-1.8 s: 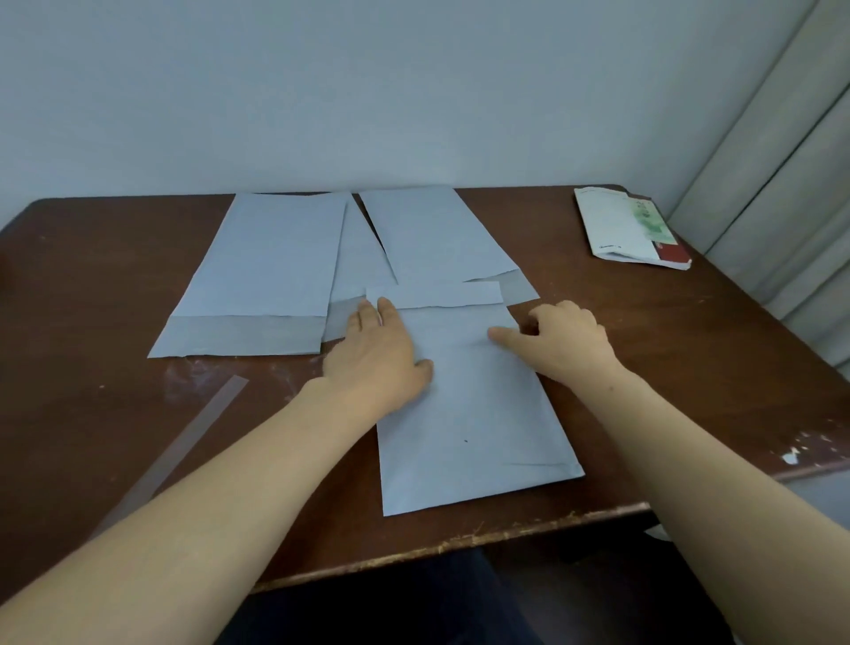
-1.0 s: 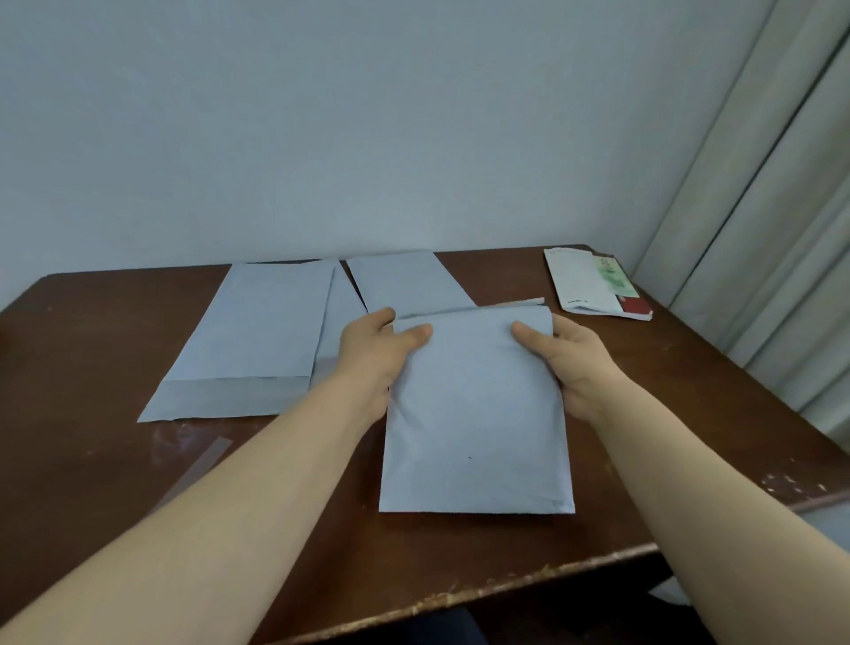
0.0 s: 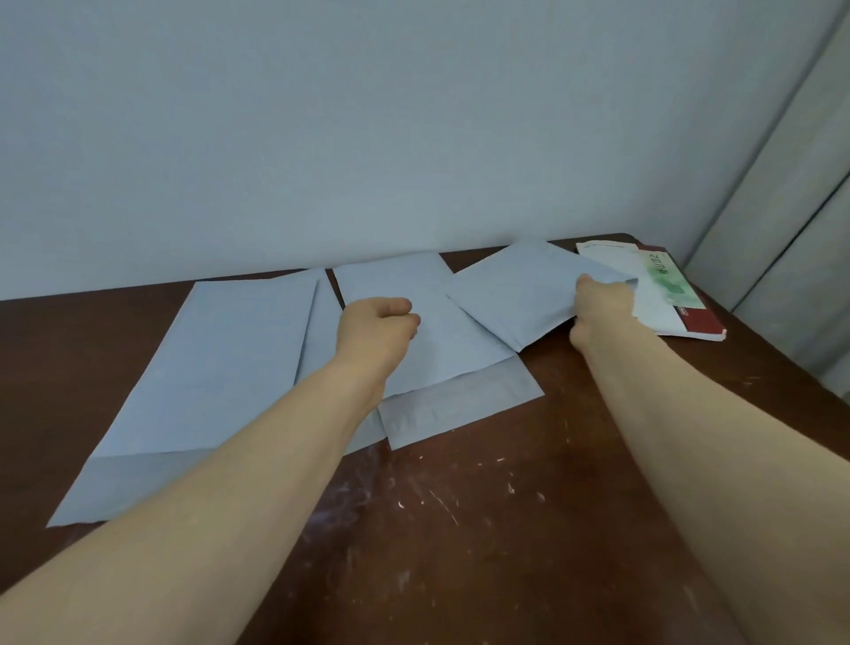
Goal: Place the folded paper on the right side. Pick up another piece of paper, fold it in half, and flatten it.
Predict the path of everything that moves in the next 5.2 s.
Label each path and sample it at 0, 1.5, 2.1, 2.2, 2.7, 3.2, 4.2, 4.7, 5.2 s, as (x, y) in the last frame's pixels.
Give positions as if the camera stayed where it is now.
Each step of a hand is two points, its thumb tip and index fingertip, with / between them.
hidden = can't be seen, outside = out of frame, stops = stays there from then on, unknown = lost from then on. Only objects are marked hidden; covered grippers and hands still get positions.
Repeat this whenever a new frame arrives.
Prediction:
pale grey mailer envelope: (534, 290) (530, 335) stops
pale grey mailer envelope: (432, 339) (344, 434) (368, 534) (372, 534) (418, 541) (447, 545) (420, 473) (420, 564) (421, 547)
left hand: (412, 323)/(406, 302) (300, 460)/(254, 379) (274, 504)/(300, 417) (288, 513)/(320, 426) (352, 539)/(373, 487) (435, 459)/(399, 340) (350, 386)/(350, 369) (359, 478)/(358, 459) (340, 492)/(343, 460)
right hand: (583, 283)/(594, 290) (366, 413)/(358, 410) (319, 541)/(366, 477) (334, 539)/(369, 487) (494, 477)/(491, 419) (545, 405)/(491, 400) (493, 375)/(485, 379) (472, 460)/(482, 453) (486, 466)/(482, 449)

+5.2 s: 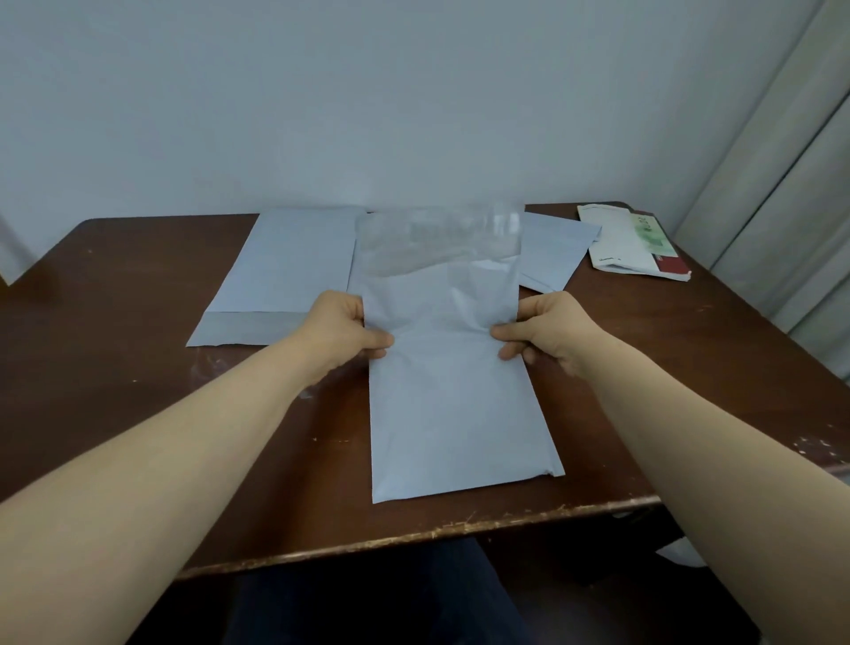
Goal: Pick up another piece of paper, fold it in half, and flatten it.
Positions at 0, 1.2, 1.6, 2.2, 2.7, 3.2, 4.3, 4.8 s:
pale grey mailer envelope: (449, 355) (460, 390) (459, 392) (457, 392) (446, 372) (449, 374) (439, 374) (441, 374)
left hand: (387, 344)/(389, 326) (385, 352)/(407, 327) (395, 348)/(392, 344) (467, 456)/(480, 367) (457, 424)/(465, 353) (450, 410)/(469, 363) (457, 437)/(482, 391) (424, 346)/(444, 308)
right hand: (493, 336)/(490, 326) (498, 369)/(514, 363) (501, 383)/(525, 377) (497, 383)/(522, 377) (480, 363)/(500, 361) (486, 374)/(514, 369) (440, 331)/(437, 317) (457, 357)/(446, 318)

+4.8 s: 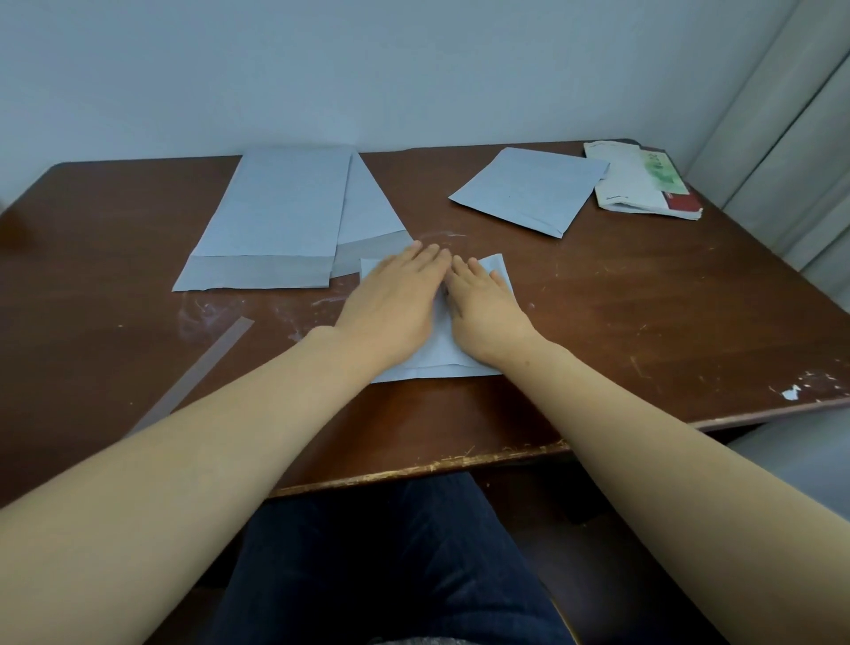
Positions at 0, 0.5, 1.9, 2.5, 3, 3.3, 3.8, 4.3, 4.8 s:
left hand: (421, 285)/(441, 245) (444, 279)/(430, 235) (435, 284)/(421, 252) (430, 291)/(399, 255) (446, 293)/(429, 254) (443, 294)/(427, 255) (432, 299)/(400, 259) (427, 297)/(387, 256) (466, 369)/(433, 272)
right hand: (455, 297)/(444, 258) (456, 292)/(472, 257) (450, 286)/(450, 259) (457, 285)/(465, 258) (460, 286)/(466, 256) (458, 289)/(470, 258) (467, 291)/(473, 261) (468, 286)/(478, 255) (526, 320)/(481, 260)

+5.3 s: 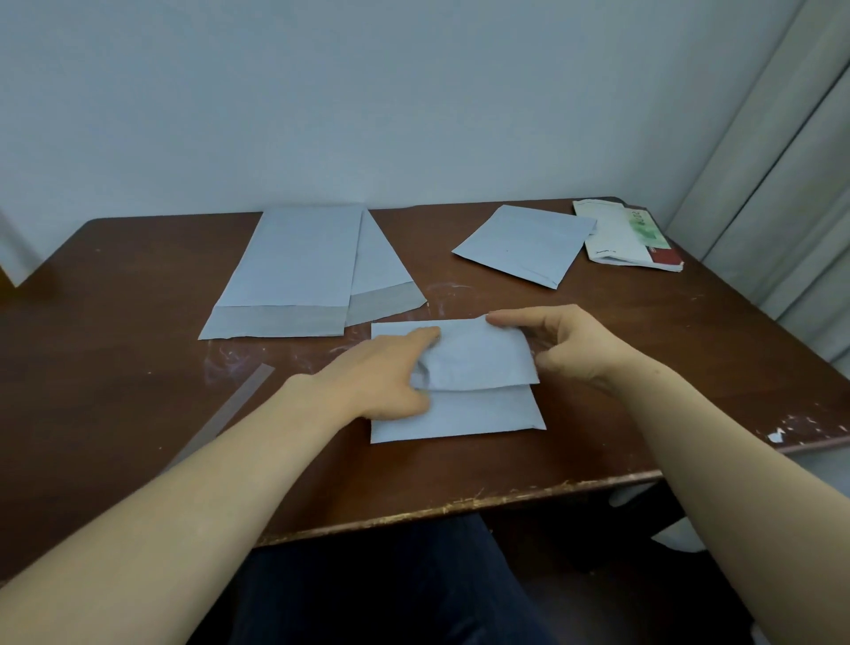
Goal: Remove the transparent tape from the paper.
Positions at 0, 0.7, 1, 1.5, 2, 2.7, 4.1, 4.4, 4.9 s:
pale grey mailer envelope: (454, 375) (442, 362) (437, 369) (442, 381) (449, 388) (451, 391) (433, 363) (442, 360) (439, 356)
transparent tape strip: hidden (439, 277) (437, 296) (418, 315) (421, 317) (416, 320) (405, 282) (354, 283) (262, 325)
left hand: (423, 392)/(442, 323) (376, 295)/(382, 305) (375, 301)/(380, 327) (445, 318)/(463, 302) (482, 326)/(485, 316) (481, 321)/(475, 326) (376, 266)/(376, 250) (323, 268)/(325, 254) (233, 305)/(244, 271)
right hand: (526, 370)/(484, 322) (504, 295)/(502, 308) (484, 300)/(485, 311) (487, 326)/(490, 323) (490, 333)/(484, 328) (482, 338)/(478, 325) (504, 292)/(508, 292) (504, 295)/(509, 288) (502, 298)/(502, 295)

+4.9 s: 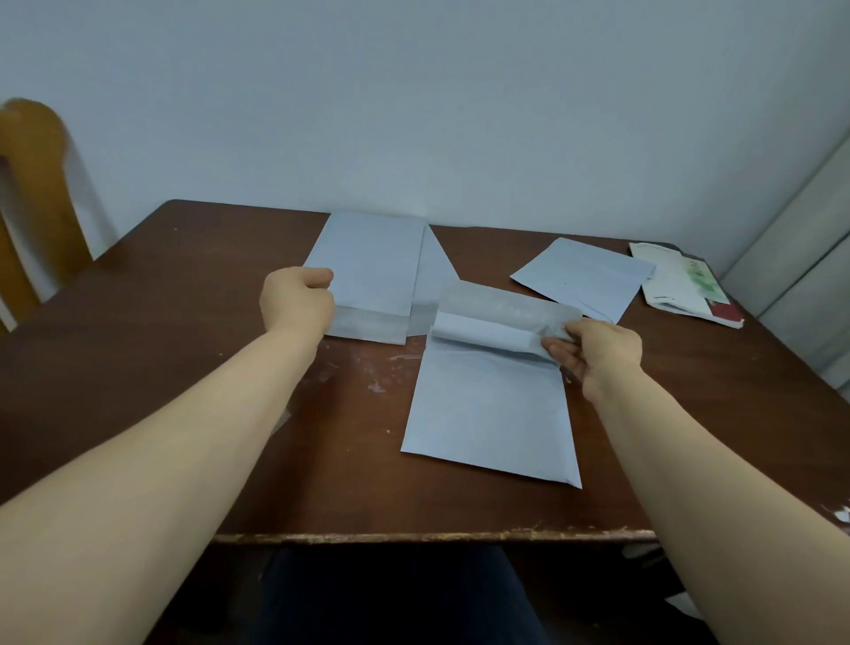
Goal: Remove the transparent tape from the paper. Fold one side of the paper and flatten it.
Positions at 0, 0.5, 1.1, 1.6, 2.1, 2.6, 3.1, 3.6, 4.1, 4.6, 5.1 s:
pale grey mailer envelope: (495, 379) (495, 376) (496, 381) (504, 357) (507, 346) (505, 356) (502, 359) stops
transparent tape strip: (335, 324) (321, 352) (308, 325) stops
left hand: (309, 301)/(322, 270) (313, 274)/(318, 259) (411, 324)/(426, 300) (465, 253)/(464, 247) (471, 240)/(473, 235) (474, 251)/(472, 250) (471, 271)/(465, 247) (471, 276)/(459, 256) (470, 279)/(460, 259) (462, 275)/(465, 253) (523, 307)/(485, 276)
right hand: (567, 331)/(569, 328) (569, 332)/(570, 330) (586, 329)/(582, 327) (579, 268)/(583, 260) (580, 272)/(576, 261) (566, 267)/(570, 268) (556, 288)/(567, 271) (554, 292)/(562, 276) stops

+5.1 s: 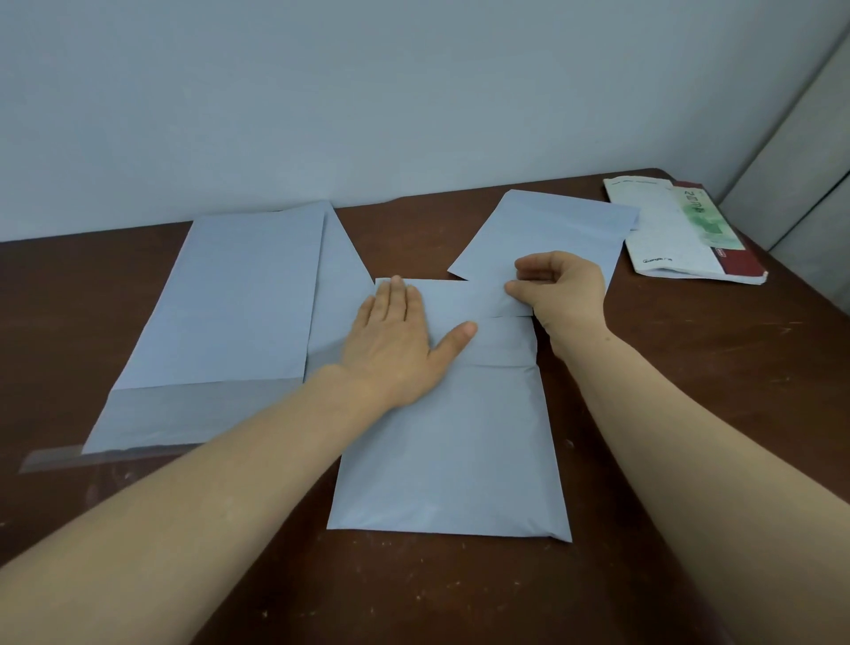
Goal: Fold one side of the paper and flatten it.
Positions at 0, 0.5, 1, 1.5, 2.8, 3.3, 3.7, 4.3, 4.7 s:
left hand: (464, 327)/(410, 280) (483, 338)/(427, 290) (516, 340)/(457, 291) (545, 346)/(484, 294) (453, 328)/(435, 286) (434, 327)/(423, 289) (415, 333)/(407, 294) (415, 322)/(400, 288) (426, 328)/(406, 289)
right hand: (509, 285)/(517, 263) (509, 285)/(516, 266) (511, 284)/(517, 268) (523, 274)/(530, 254) (475, 309)/(470, 308) (465, 321)/(464, 298) (496, 327)/(498, 305) (501, 325)/(513, 298) (499, 327)/(501, 309)

